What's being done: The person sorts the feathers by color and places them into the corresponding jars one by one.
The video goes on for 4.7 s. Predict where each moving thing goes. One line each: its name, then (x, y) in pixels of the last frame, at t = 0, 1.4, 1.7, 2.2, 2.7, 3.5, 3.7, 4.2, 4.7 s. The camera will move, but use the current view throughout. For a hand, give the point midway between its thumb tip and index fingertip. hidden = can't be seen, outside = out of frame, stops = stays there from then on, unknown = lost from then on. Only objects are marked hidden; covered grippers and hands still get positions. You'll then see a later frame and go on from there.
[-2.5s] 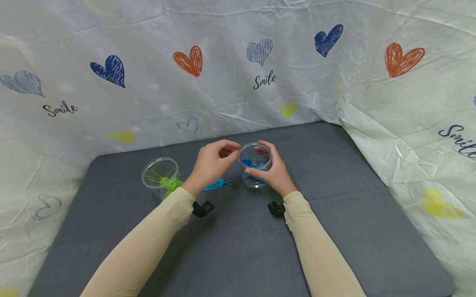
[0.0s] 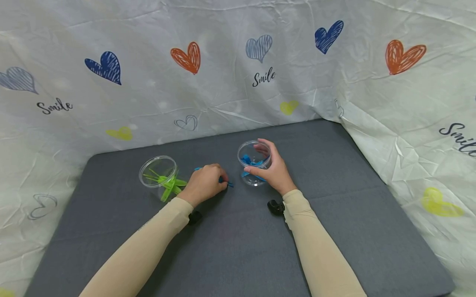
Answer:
blue feather: hidden hidden (247, 130) (249, 149) (253, 152) (252, 160) hidden hidden hidden
left hand: (215, 181) (227, 136) (234, 132) (241, 132) (243, 138) (242, 141) (238, 141) (224, 146) (217, 162)

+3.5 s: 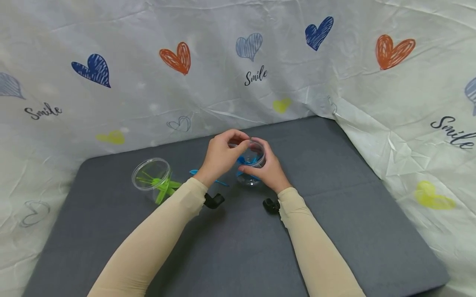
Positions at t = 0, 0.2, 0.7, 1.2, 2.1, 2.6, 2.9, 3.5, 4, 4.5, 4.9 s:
blue feather: (218, 181) (218, 181) (218, 181) (218, 181) (214, 184) (190, 172) (191, 172) (216, 173) (206, 157) (222, 137) (237, 145)
left hand: (235, 141) (231, 141) (217, 146) (211, 163) (209, 183) (209, 182) (209, 182) (215, 171) (213, 152) (217, 140) (223, 134)

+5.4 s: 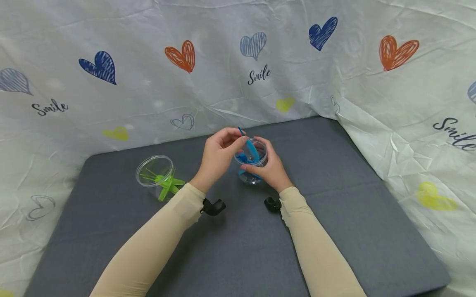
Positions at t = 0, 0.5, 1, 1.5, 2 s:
blue feather: (251, 148) (254, 150) (251, 159) hidden hidden
left hand: (232, 137) (235, 140) (235, 142) (222, 145) (184, 156)
right hand: (235, 151) (235, 150) (235, 150) (231, 152) (226, 157)

